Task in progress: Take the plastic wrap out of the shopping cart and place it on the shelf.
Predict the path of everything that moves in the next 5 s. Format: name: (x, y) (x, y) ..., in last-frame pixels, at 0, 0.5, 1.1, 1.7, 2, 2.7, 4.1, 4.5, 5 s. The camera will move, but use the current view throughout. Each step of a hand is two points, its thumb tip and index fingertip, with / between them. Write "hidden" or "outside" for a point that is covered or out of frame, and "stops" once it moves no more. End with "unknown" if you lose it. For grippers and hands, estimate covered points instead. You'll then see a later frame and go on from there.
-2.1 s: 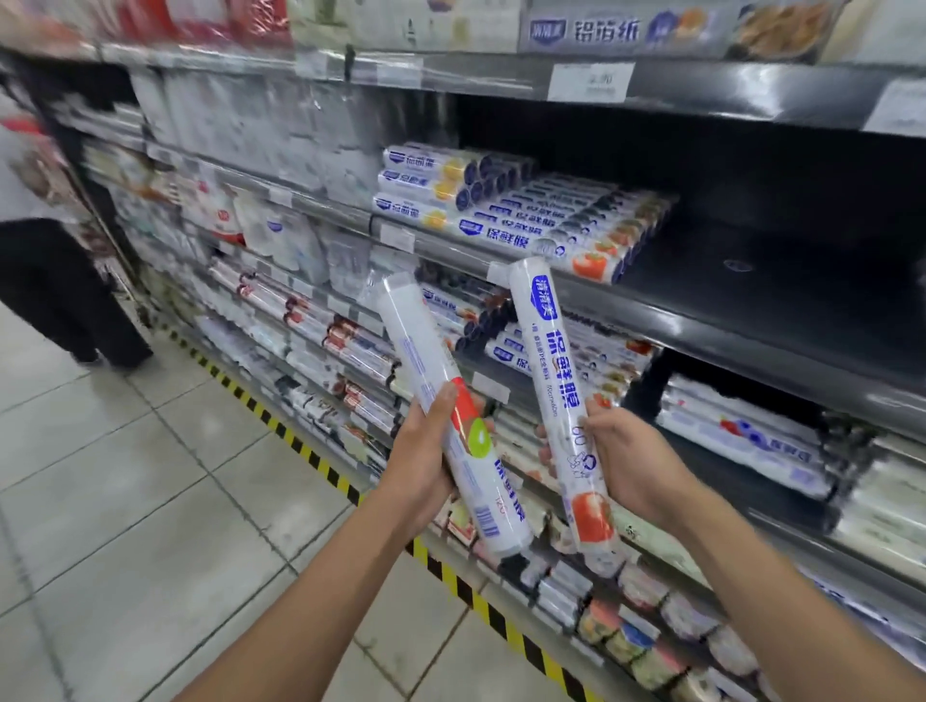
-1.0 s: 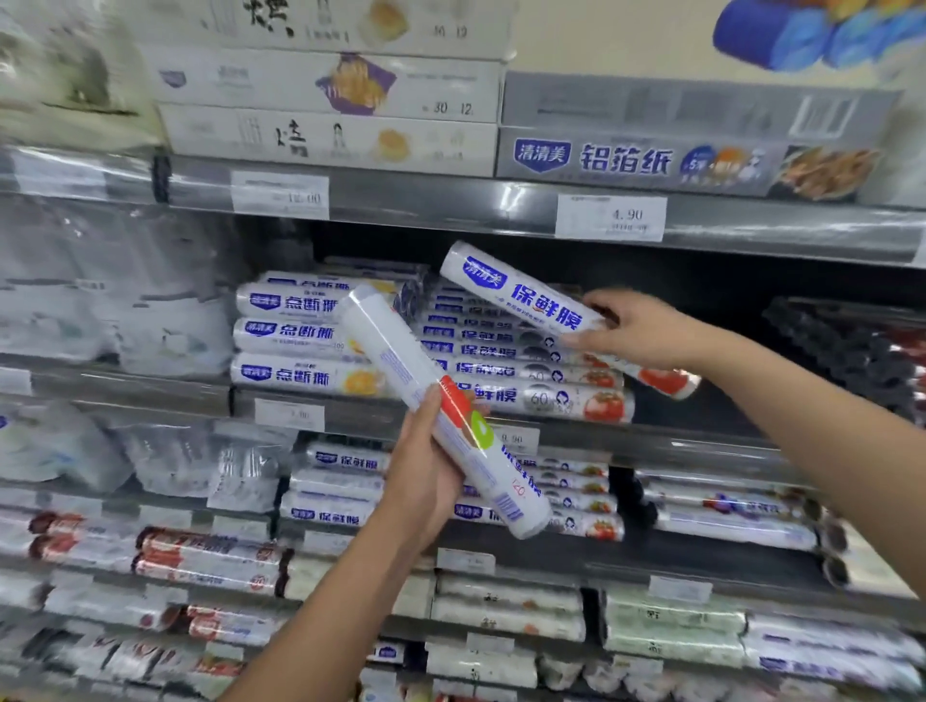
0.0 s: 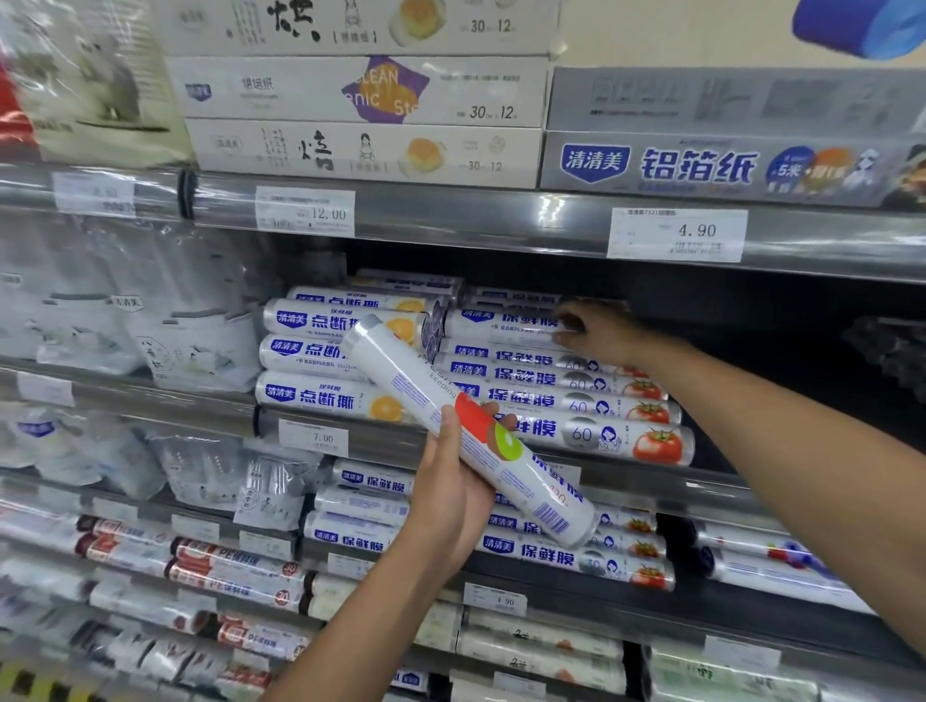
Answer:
plastic wrap roll with red and green label (120): (472, 428) (470, 428) (581, 412) (884, 413) (866, 402) (788, 362) (789, 378) (785, 365) (767, 336)
left hand: (456, 409)/(475, 398) (461, 409)/(472, 395) (567, 380)/(598, 379) (702, 440)/(709, 409) (679, 442)/(678, 401) (697, 409)/(671, 376) (842, 476)/(798, 441) stops
right hand: (552, 338)/(553, 319) (569, 344)/(570, 313) (593, 426)/(583, 384) (880, 464)/(872, 391) (880, 440)/(865, 383) (791, 388)/(776, 365) (795, 369)/(782, 362) (782, 371)/(775, 340) (759, 351)/(757, 327)

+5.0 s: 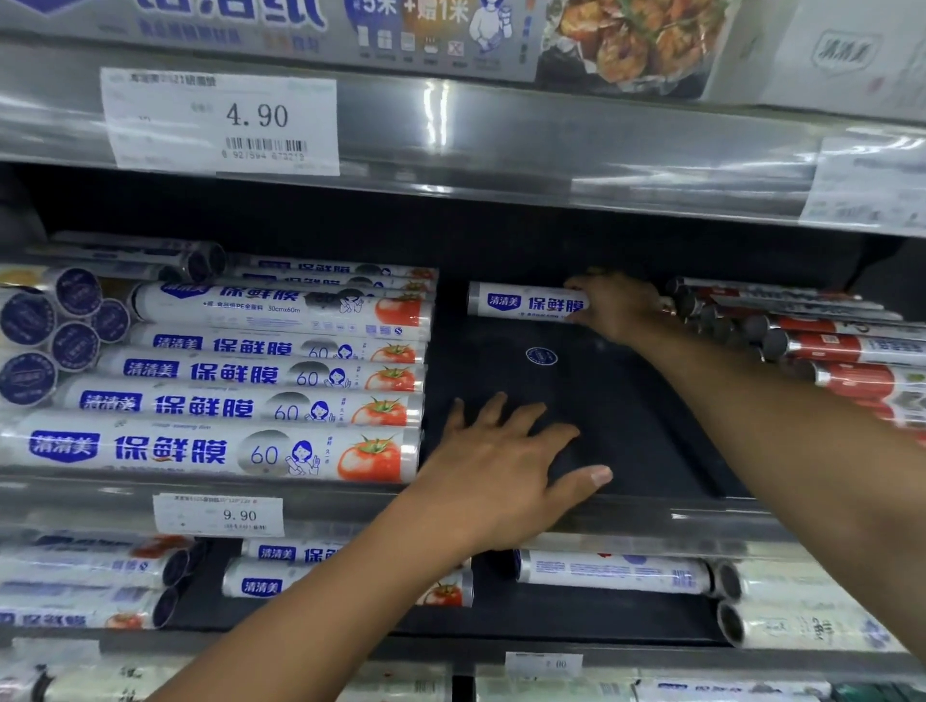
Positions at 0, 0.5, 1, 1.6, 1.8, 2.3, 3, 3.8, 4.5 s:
left hand: (600, 471)/(576, 425) (600, 475)/(576, 422) (594, 477)/(551, 453) (651, 598)/(647, 517) outside outside outside outside outside
right hand: (565, 320)/(565, 293) (564, 303)/(563, 278) (545, 346)/(557, 307) (812, 596)/(802, 555) outside outside outside outside outside

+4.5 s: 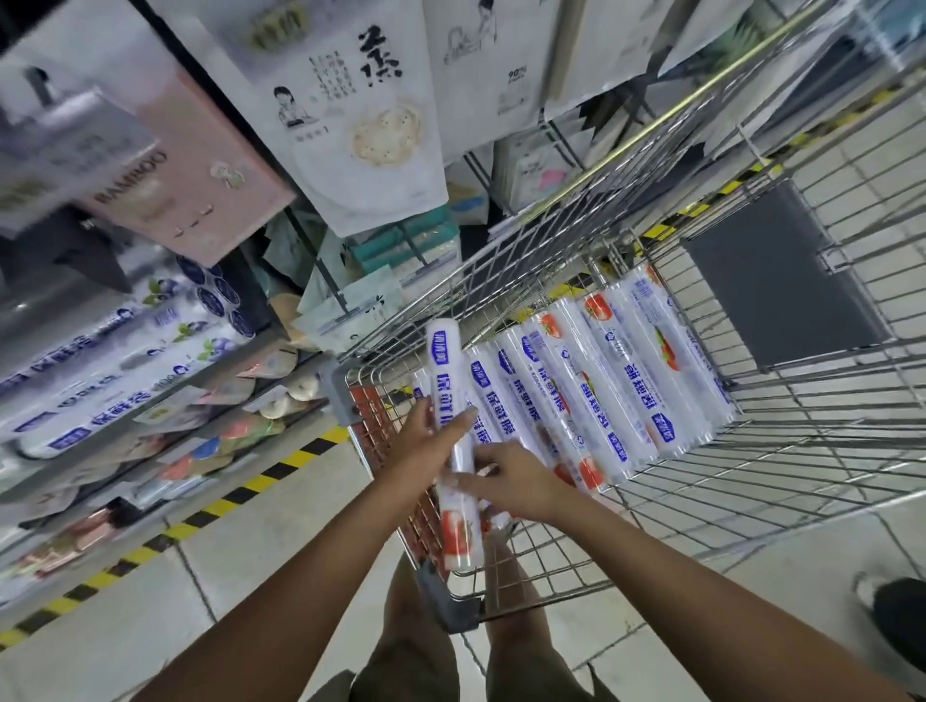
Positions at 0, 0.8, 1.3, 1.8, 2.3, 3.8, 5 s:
plastic wrap roll with tomato print (60): (453, 444) (407, 469) (235, 568) outside hidden hidden hidden
plastic wrap roll with tomato print (60): hidden (522, 423) (412, 461) outside hidden hidden hidden
left hand: (471, 412)/(455, 402) (444, 436)/(424, 409) (295, 528)/(265, 497) outside unknown
right hand: (447, 470)/(459, 482) (523, 448)/(539, 450) (439, 537)/(413, 474) outside unknown

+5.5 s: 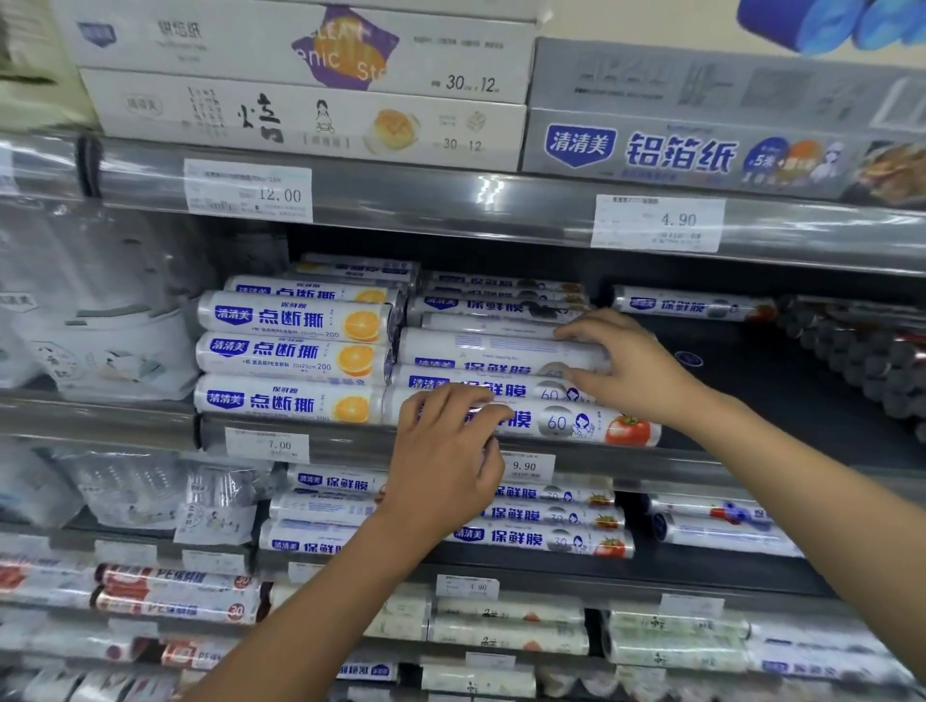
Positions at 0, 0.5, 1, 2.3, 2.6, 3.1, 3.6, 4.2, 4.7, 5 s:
left hand: (489, 443)/(502, 415) (677, 550)/(692, 521) outside outside outside outside outside outside outside outside
right hand: (564, 375)/(556, 338) (801, 517)/(789, 483) outside outside outside outside outside outside outside outside

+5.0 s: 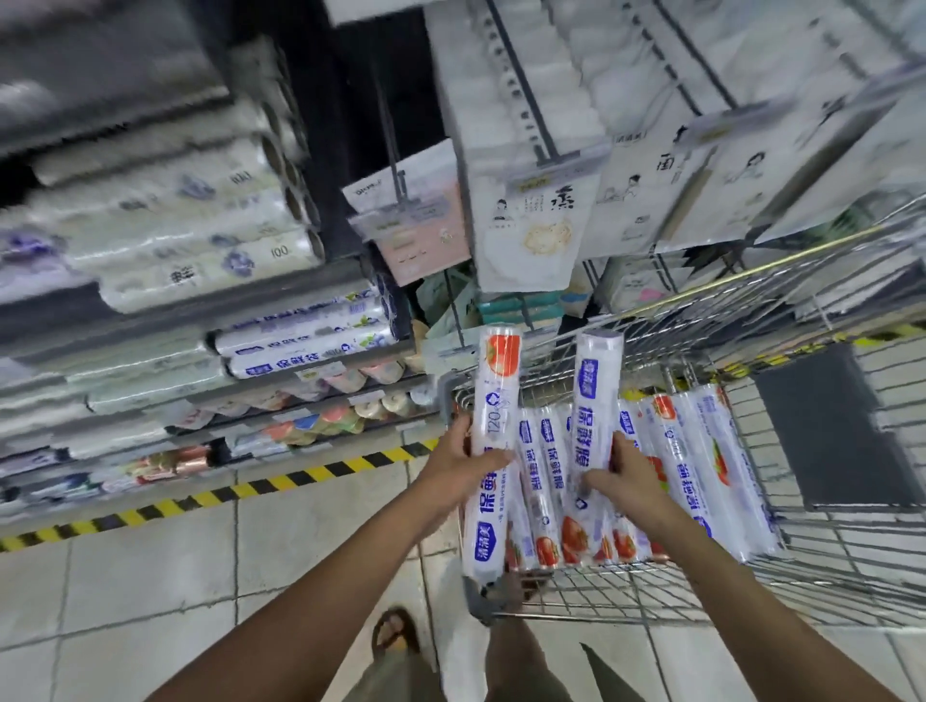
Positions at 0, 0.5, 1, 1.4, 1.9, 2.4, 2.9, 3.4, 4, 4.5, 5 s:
plastic wrap roll with tomato print (120): (491, 453) (165, 489) outside outside outside outside outside outside outside outside outside
plastic wrap roll with tomato print (120): (590, 446) (329, 432) outside outside outside outside outside outside stops
left hand: (514, 456)/(498, 417) (187, 503)/(180, 442) outside outside outside outside outside outside outside outside outside
right hand: (579, 485)/(580, 447) (296, 476)/(321, 422) outside outside outside outside outside outside outside outside outside

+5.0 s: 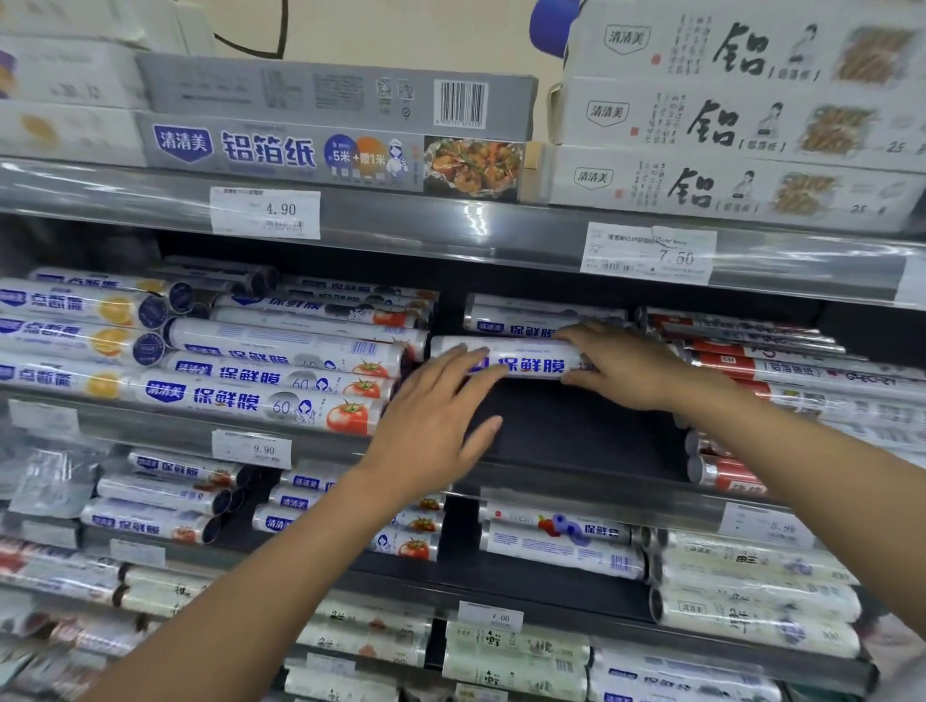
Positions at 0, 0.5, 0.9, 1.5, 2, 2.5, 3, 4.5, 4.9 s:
plastic wrap roll with tomato print (120): (538, 359) (551, 342) (550, 337) (549, 336) (550, 349) (550, 349) hidden hidden hidden
left hand: (496, 414)/(496, 363) (493, 432)/(487, 422) (491, 431)/(485, 421) (490, 430)/(484, 421) (492, 443)/(484, 434) outside/(500, 680) outside outside outside
right hand: (563, 378)/(556, 336) (567, 362)/(564, 331) (562, 356)/(561, 321) (560, 357)/(557, 318) (556, 420)/(569, 374) outside outside outside outside

